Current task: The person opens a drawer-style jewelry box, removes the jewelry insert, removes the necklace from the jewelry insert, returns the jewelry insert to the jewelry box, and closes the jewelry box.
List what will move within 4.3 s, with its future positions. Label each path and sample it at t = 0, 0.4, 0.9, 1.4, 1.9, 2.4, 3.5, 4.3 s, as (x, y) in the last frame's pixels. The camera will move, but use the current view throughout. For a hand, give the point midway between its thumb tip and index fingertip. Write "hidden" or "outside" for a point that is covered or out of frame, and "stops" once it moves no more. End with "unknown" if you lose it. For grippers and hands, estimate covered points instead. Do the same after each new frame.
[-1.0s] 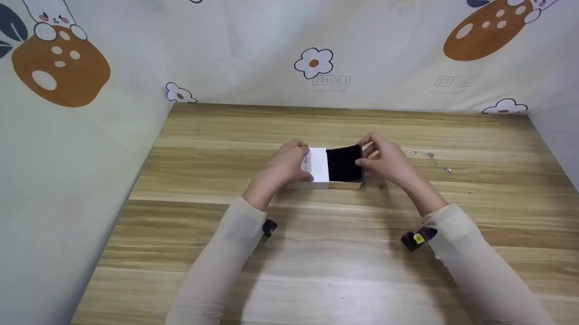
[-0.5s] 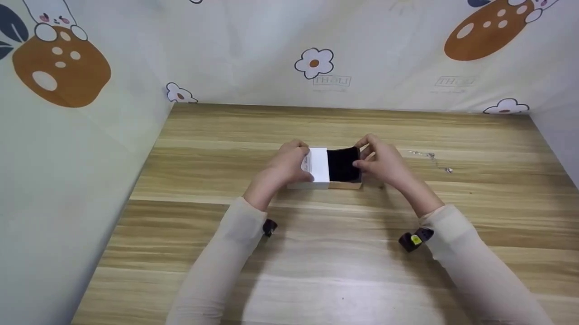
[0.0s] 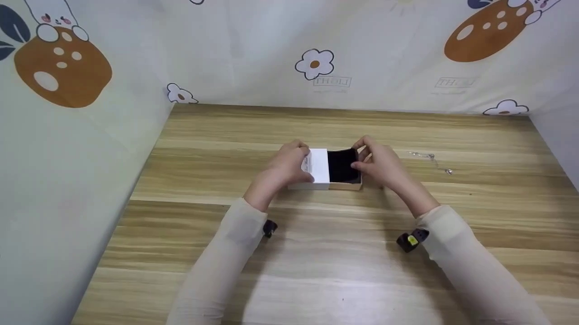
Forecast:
orange jewelry box drawer: (346, 177) (346, 177) (346, 177) (346, 177) (345, 176) (341, 176) (336, 176) (330, 172)
right hand: (350, 160) (350, 161) (349, 165) (346, 169) (349, 167) (347, 166) (337, 169) (327, 170)

